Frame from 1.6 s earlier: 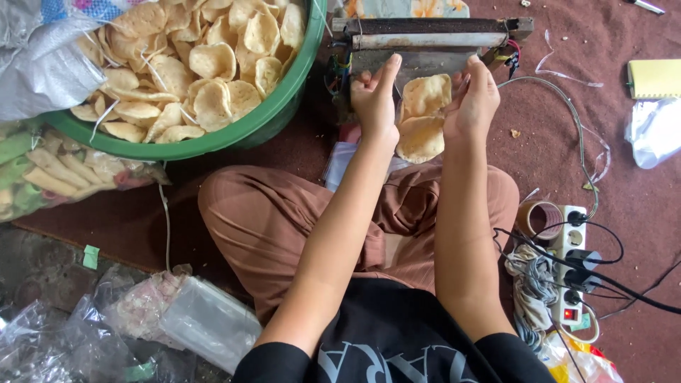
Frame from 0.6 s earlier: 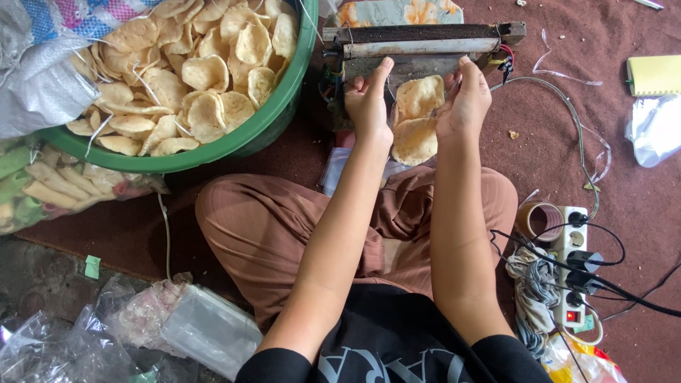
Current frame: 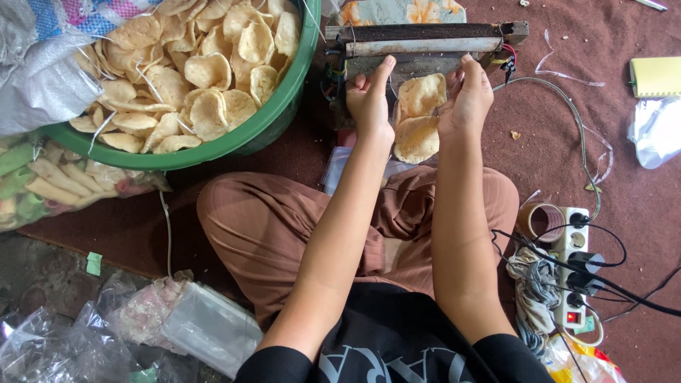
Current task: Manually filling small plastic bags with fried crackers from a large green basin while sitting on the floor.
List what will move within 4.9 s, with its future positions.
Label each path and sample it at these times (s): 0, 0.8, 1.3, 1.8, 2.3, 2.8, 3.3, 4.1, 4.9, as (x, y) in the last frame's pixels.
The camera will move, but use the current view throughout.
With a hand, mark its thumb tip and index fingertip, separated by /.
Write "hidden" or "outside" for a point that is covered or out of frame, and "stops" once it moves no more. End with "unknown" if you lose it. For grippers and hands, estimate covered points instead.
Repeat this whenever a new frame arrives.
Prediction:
small clear bag of crackers: (419, 116) (418, 117) (409, 116) (400, 141) (385, 147) (404, 158) (401, 160) (397, 156) (403, 183)
left hand: (386, 65)/(366, 81) (385, 64)/(365, 81) (382, 92)/(348, 106) (387, 123)/(344, 142) (360, 125)/(329, 134) (384, 132)/(336, 153) (378, 130)/(336, 149) (350, 137)/(332, 148) (395, 148)/(392, 144)
right hand: (470, 60)/(466, 63) (468, 63)/(465, 66) (484, 93)/(473, 97) (397, 123)/(403, 122) (499, 118)/(522, 100) (428, 127)/(435, 127) (453, 141)/(549, 85) (444, 144)/(449, 138) (447, 150)/(444, 152)

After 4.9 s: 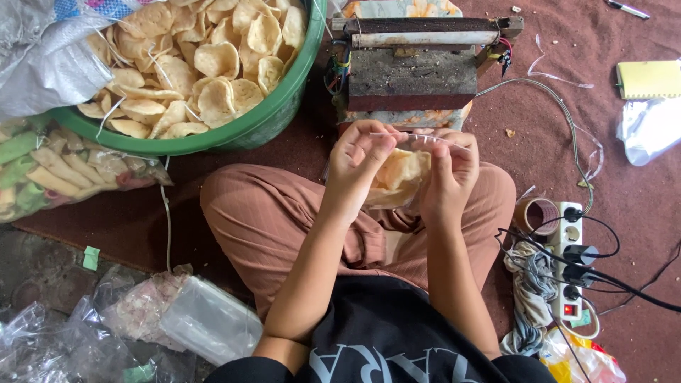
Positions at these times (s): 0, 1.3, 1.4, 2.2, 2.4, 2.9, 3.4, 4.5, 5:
small clear bag of crackers: (399, 173) (415, 150) (409, 156) (409, 173) (408, 169) (407, 188) (409, 193) (411, 149) (416, 121)
left hand: (392, 139)/(388, 136) (414, 156)/(403, 128) (407, 163)/(398, 130) (375, 176)/(388, 154) (385, 173)/(397, 144) (383, 203)/(401, 163) (381, 201)/(404, 173) (387, 99)/(381, 96) (392, 68)/(383, 70)
right hand: (441, 141)/(438, 144) (434, 156)/(422, 119) (438, 172)/(426, 128) (420, 193)/(426, 157) (421, 184)/(429, 147) (435, 204)/(430, 166) (439, 210)/(430, 181) (466, 102)/(459, 104) (459, 66)/(456, 67)

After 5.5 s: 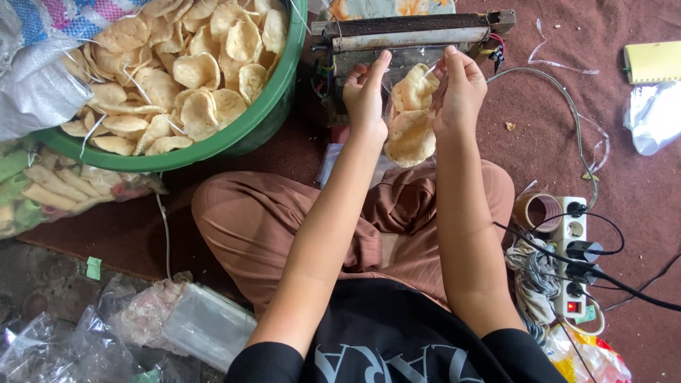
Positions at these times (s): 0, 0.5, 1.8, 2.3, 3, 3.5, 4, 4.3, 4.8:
small clear bag of crackers: (412, 114) (411, 113) (410, 113) (409, 114) (409, 120) (393, 139) (394, 155) (387, 162) (387, 157)
left hand: (383, 58)/(369, 68) (382, 59)/(369, 68) (381, 58)/(367, 71) (379, 60)/(364, 73) (384, 73)/(363, 79) (400, 116)/(355, 129) (399, 136)/(341, 140) (374, 131)/(313, 144) (371, 127)/(320, 141)
right hand: (454, 51)/(450, 56) (453, 50)/(449, 53) (452, 51)/(449, 56) (452, 53)/(447, 57) (460, 72)/(458, 72) (413, 117)/(419, 117) (402, 131)/(410, 127) (428, 144)/(434, 144) (414, 133)/(421, 133)

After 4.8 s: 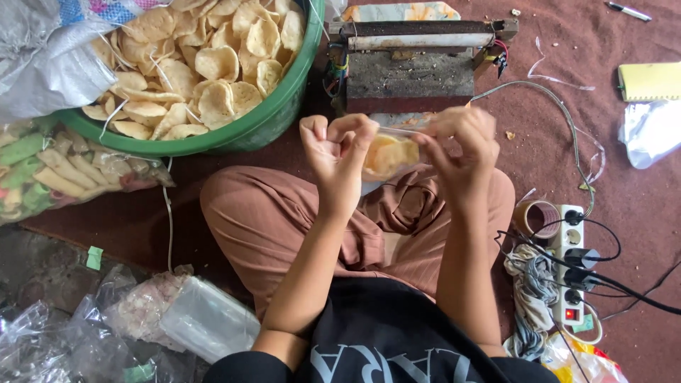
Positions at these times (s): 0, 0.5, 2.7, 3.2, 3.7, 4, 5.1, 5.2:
small clear plastic bag: hidden hidden hidden hidden hidden (362, 169) (345, 163) (340, 171)
left hand: (378, 123)/(329, 134) (386, 135)/(373, 102) unknown
right hand: (416, 133)/(422, 133) (402, 159)/(405, 116) (338, 117)/(350, 82) (270, 125)/(282, 82) (315, 184)/(327, 151) (386, 219)/(383, 201) (369, 206)/(372, 189) (341, 190)/(346, 176)

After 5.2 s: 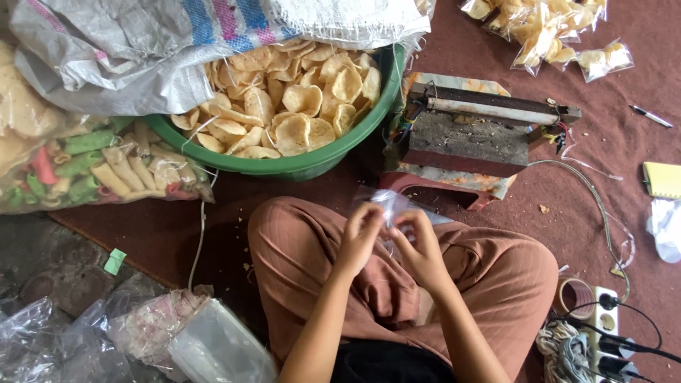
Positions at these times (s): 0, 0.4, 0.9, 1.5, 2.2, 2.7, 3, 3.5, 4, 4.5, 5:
small clear plastic bag: (387, 213) (295, 220) (307, 189) (300, 190) (334, 180) (352, 180) (353, 184) (359, 193) (357, 202) (317, 199) (306, 198)
small fried cracker: hidden (343, 83) (337, 170) (298, 186) (328, 176) (341, 188) (338, 192) (342, 207) (365, 212) hidden hidden
round fried cracker: hidden hidden hidden (332, 94) (334, 102) (357, 157) (358, 166) (367, 175) (349, 190) (317, 203) (306, 206)
left hand: (385, 215)/(382, 213) (285, 208)/(281, 204) (326, 180)/(321, 151) (301, 207)/(291, 185) (334, 209)/(314, 165) (346, 206)/(330, 176) (344, 209)/(331, 184) (340, 220)/(338, 199) (352, 224)/(346, 196) (327, 221)/(316, 201) (318, 222)/(303, 189)
right hand: (387, 231)/(393, 218) (323, 113)/(333, 109) (357, 187)/(351, 177) (313, 129)/(310, 128) (349, 97)/(349, 71) (355, 136)/(351, 125) (352, 153)/(346, 142) (374, 161)/(369, 153) (355, 176)/(353, 166) (300, 168)/(295, 163) (326, 122)/(328, 106)

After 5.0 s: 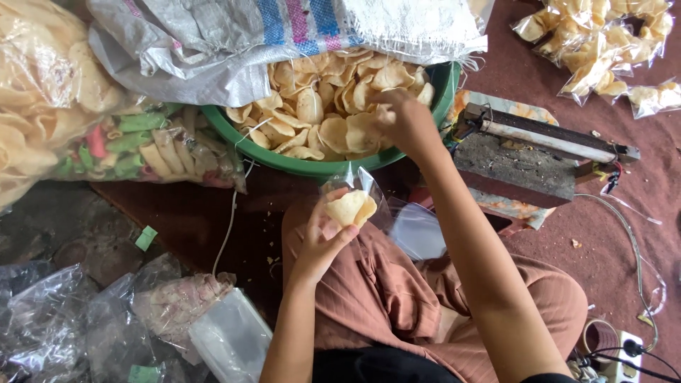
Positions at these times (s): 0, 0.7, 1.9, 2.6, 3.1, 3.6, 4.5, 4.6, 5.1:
small clear plastic bag: (350, 200) (386, 202) (367, 203) (381, 219) (380, 225) (358, 215) (398, 208) (404, 208) (408, 210)
round fried cracker: (349, 207) (384, 207) hidden hidden hidden hidden hidden hidden hidden
curled fried cracker: (365, 131) (391, 177) (367, 193) hidden hidden hidden hidden hidden hidden
pale fried cracker: hidden hidden (394, 108) (381, 195) (390, 217) (365, 210) hidden hidden hidden
large fried cracker: hidden hidden hidden hidden hidden (353, 112) (411, 202) (420, 198) (435, 190)
left hand: (361, 226)/(347, 190) (406, 226)/(385, 186) (370, 228)/(350, 180) (393, 228)/(373, 179) (399, 232)/(381, 182) (362, 243)/(343, 201) (397, 231)/(384, 189) (399, 232)/(389, 191) (404, 235)/(399, 187)
right hand: (373, 125)/(377, 109) (405, 170)/(401, 158) (405, 122)/(408, 118) (387, 205)/(400, 197) (389, 182)/(411, 198) (339, 119)/(342, 105) (434, 197)/(424, 175) (440, 196)/(434, 176) (473, 195)/(460, 172)

